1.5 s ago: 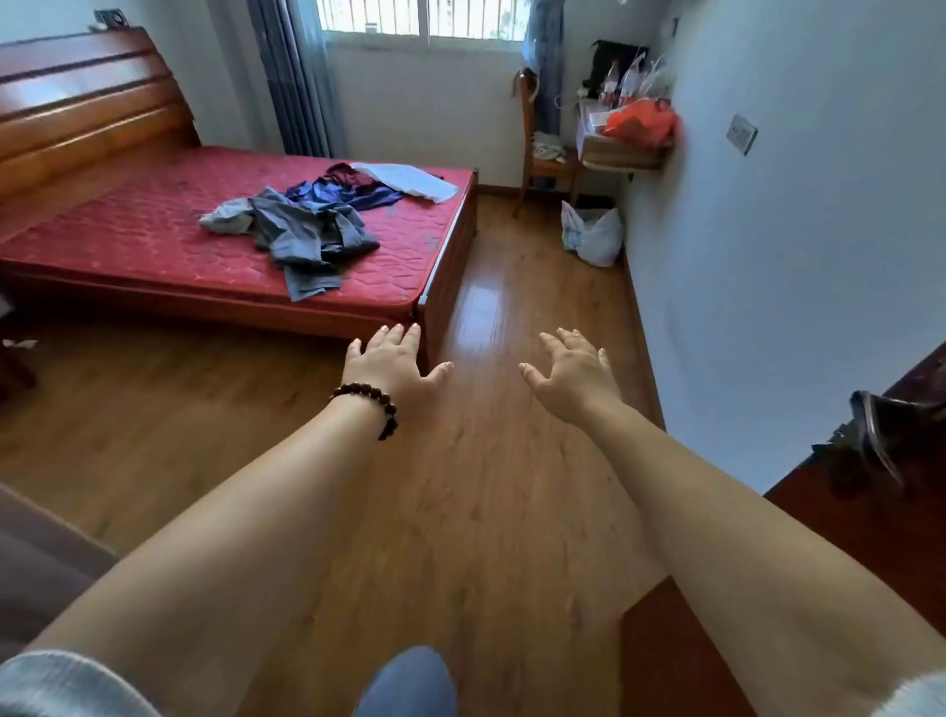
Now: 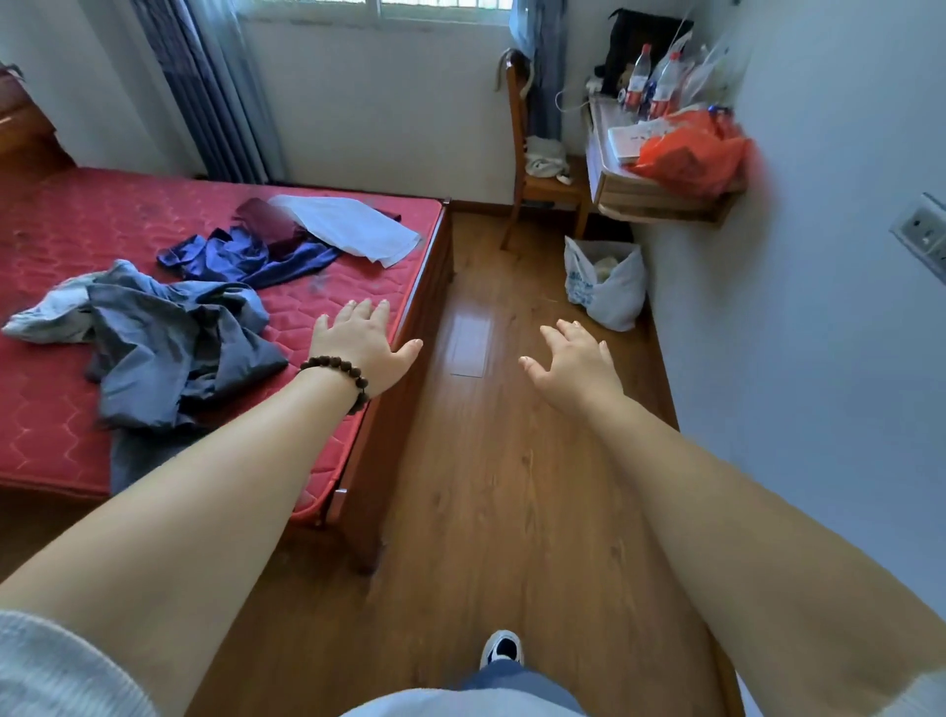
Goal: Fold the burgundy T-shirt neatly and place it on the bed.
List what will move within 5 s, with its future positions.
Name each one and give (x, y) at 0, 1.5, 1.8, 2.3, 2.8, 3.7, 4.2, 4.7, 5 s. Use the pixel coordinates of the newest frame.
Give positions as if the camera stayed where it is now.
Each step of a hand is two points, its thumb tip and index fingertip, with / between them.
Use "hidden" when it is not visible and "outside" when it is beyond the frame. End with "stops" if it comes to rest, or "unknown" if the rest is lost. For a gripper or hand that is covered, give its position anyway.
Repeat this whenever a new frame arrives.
burgundy short-sleeved shirt: (266, 219) (266, 219) (266, 219) (266, 219) (266, 219) (266, 219) (271, 219) (288, 181) (322, 190)
left hand: (417, 337)/(382, 295) (368, 159)/(341, 156) (347, 141)/(319, 144) (327, 143)/(299, 147) (303, 149)/(276, 155) (289, 214)/(259, 212) (281, 240)/(281, 240) (296, 206)/(290, 202) (352, 217)/(343, 211)
right hand: (525, 353)/(546, 322) (405, 144)/(406, 136) (375, 124)/(369, 117) (348, 127)/(338, 125) (327, 133)/(317, 130) (295, 210)/(279, 203) (288, 222)/(281, 227) (298, 177)/(290, 181) (349, 190)/(343, 194)

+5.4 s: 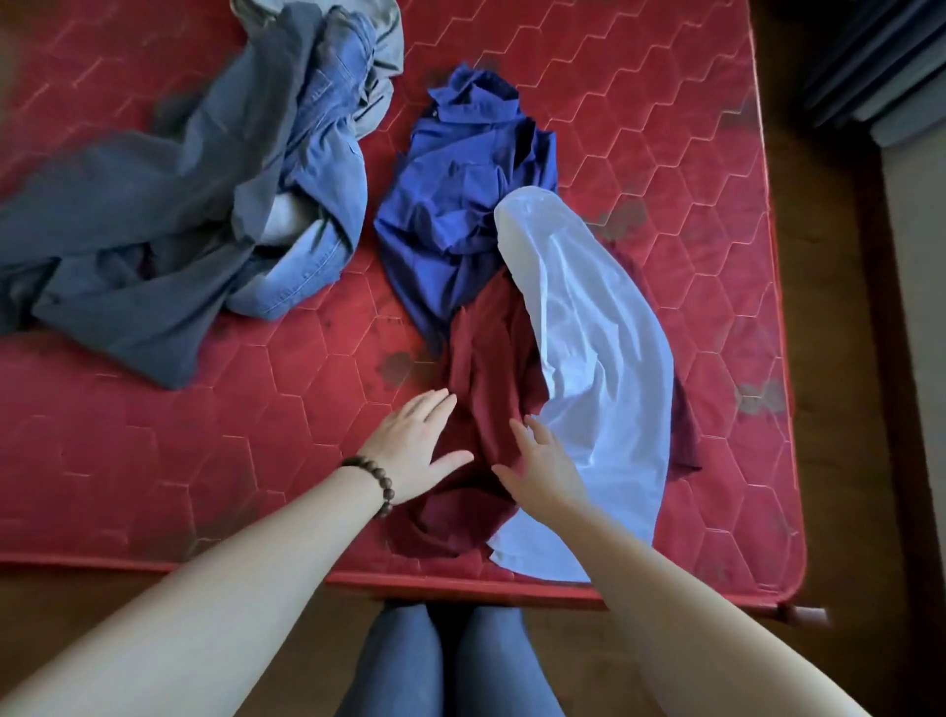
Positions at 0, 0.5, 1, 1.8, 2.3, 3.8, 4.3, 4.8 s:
burgundy short-sleeved shirt: (488, 407) (473, 411) (531, 377) hidden hidden hidden hidden hidden
left hand: (469, 447)/(452, 387) (450, 382)/(460, 332) (515, 271)/(530, 257) unknown
right hand: (496, 461)/(515, 414) (475, 385)/(478, 378) (558, 263)/(550, 279) unknown

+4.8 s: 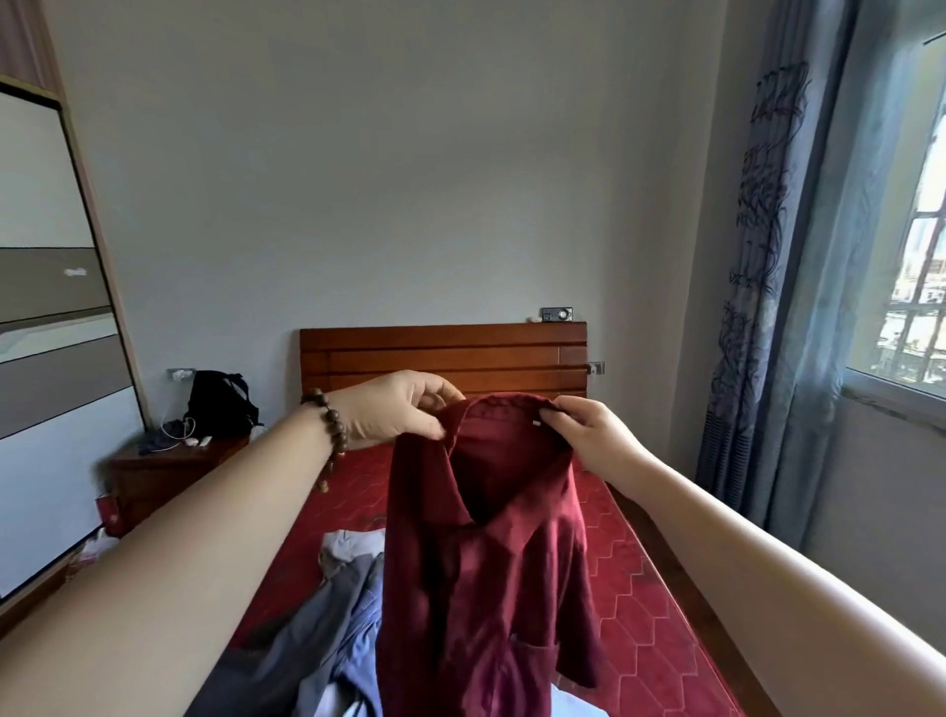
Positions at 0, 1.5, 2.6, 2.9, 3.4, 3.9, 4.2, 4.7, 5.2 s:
burgundy short-sleeved shirt: (485, 569) (494, 554) (513, 561) (513, 545) (552, 523) (531, 565) (485, 566) (475, 565) (532, 542)
left hand: (445, 437)/(465, 417) (433, 410)/(423, 410) (533, 426)/(537, 405) (510, 430)/(491, 404) (535, 453)/(525, 464) (522, 424)/(482, 438) (526, 423)/(518, 435) (488, 438)/(444, 435) (471, 430)/(453, 450)
right hand: (541, 410)/(544, 432) (579, 390)/(572, 397) (540, 413)/(546, 381) (550, 386)/(551, 370) (553, 364)/(553, 344) (624, 427)/(613, 398) (603, 474)/(585, 456) (555, 473)/(571, 471) (570, 369)/(561, 361)

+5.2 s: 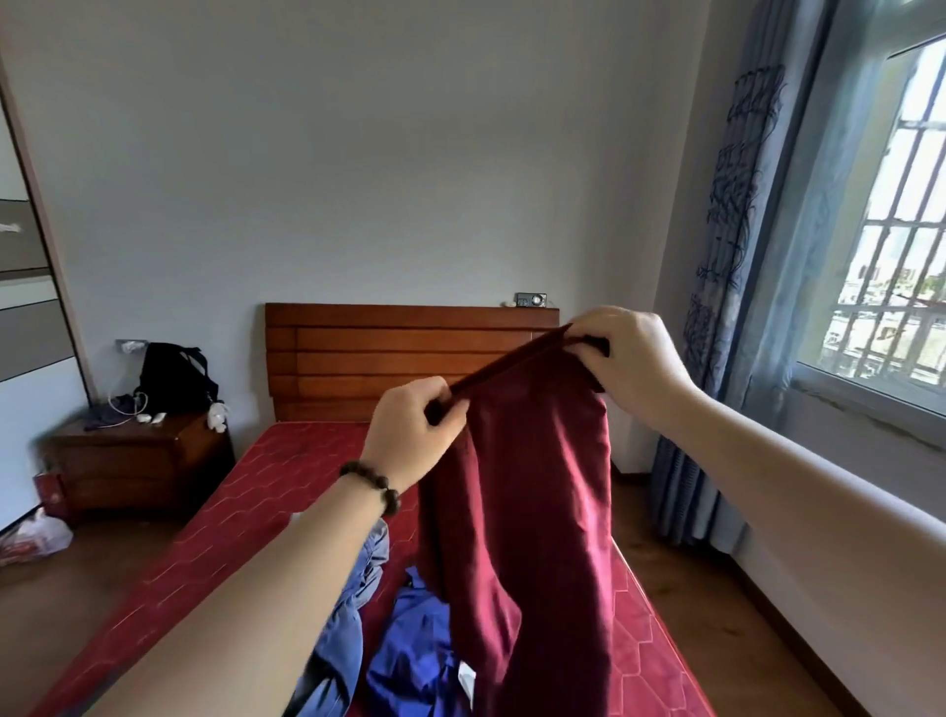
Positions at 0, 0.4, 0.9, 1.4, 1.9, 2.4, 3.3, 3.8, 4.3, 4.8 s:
burgundy short-sleeved shirt: (529, 517) (534, 556) (533, 568) (581, 535) (611, 525) (643, 582) (768, 665) (751, 669) (675, 600) (641, 557)
left hand: (469, 408)/(451, 427) (498, 477)/(500, 476) (501, 497)/(476, 521) (545, 578)/(533, 562) (490, 511)/(456, 528) (480, 502)/(435, 528) (730, 568)/(729, 569) (727, 559)/(693, 566) (675, 526)/(639, 530) (679, 537)/(684, 533)
right hand: (571, 349)/(562, 341) (584, 357)/(569, 357) (585, 368)/(577, 367) (592, 333)/(583, 332) (723, 324)/(716, 329) (776, 395)/(769, 402) outside outside (842, 440)/(842, 436) (775, 408)/(773, 409)

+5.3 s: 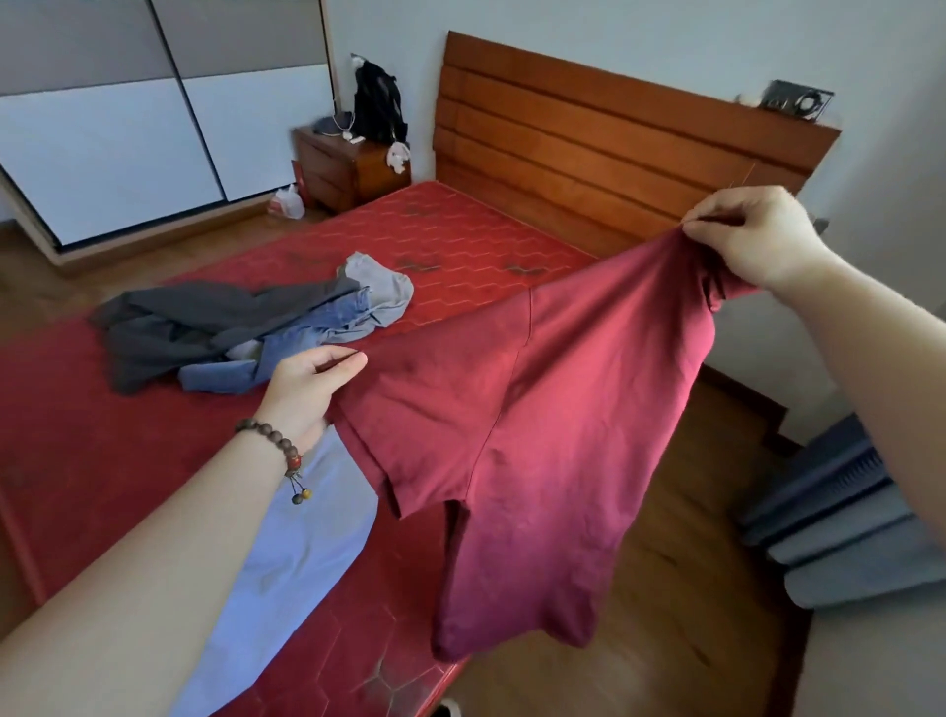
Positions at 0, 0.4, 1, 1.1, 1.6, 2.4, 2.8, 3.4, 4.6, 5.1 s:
burgundy short-sleeved shirt: (547, 436) (525, 437) (503, 430) (497, 429) (498, 440) stops
left hand: (366, 361)/(369, 359) (415, 355)/(415, 354) (413, 345)/(411, 348) (411, 347)/(404, 349) (477, 363)/(467, 351) (464, 344)/(456, 338) (478, 371)/(462, 359) (512, 436)/(501, 421) (494, 441)/(468, 439) (458, 383)/(432, 396)
right hand: (687, 227)/(677, 226) (574, 283)/(570, 280) (519, 296)/(516, 294) (509, 304)/(508, 292) (488, 352)/(483, 340) (506, 318)/(513, 311) (523, 356)/(526, 343) (519, 438)/(516, 424) (525, 429)/(516, 413) (453, 367)/(438, 352)

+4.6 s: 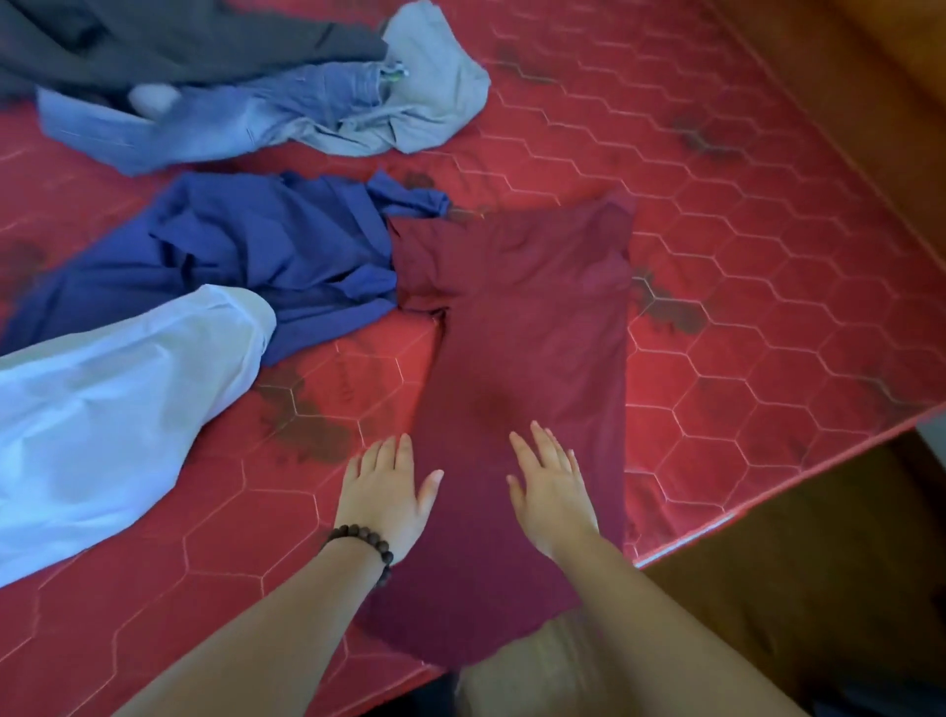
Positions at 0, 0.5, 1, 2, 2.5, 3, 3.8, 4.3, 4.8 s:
burgundy short-sleeved shirt: (510, 407) (510, 407) (539, 380) (523, 398) (540, 376) (542, 362) (535, 345) (535, 339) (543, 324)
left hand: (435, 464)/(402, 428) (451, 312)/(402, 311) (440, 303)/(423, 264) (443, 332)/(454, 288) (478, 351)/(492, 314) (494, 326)/(488, 301) (507, 338)/(499, 299) (463, 332)/(482, 287) (477, 331)/(490, 302)
right hand: (514, 467)/(517, 422) (462, 277)/(451, 237) (461, 243)/(457, 236) (537, 273)/(543, 275) (508, 246)/(505, 243) (497, 294)/(488, 273) (535, 294)/(540, 270) (498, 236)/(502, 235) (492, 238)/(502, 242)

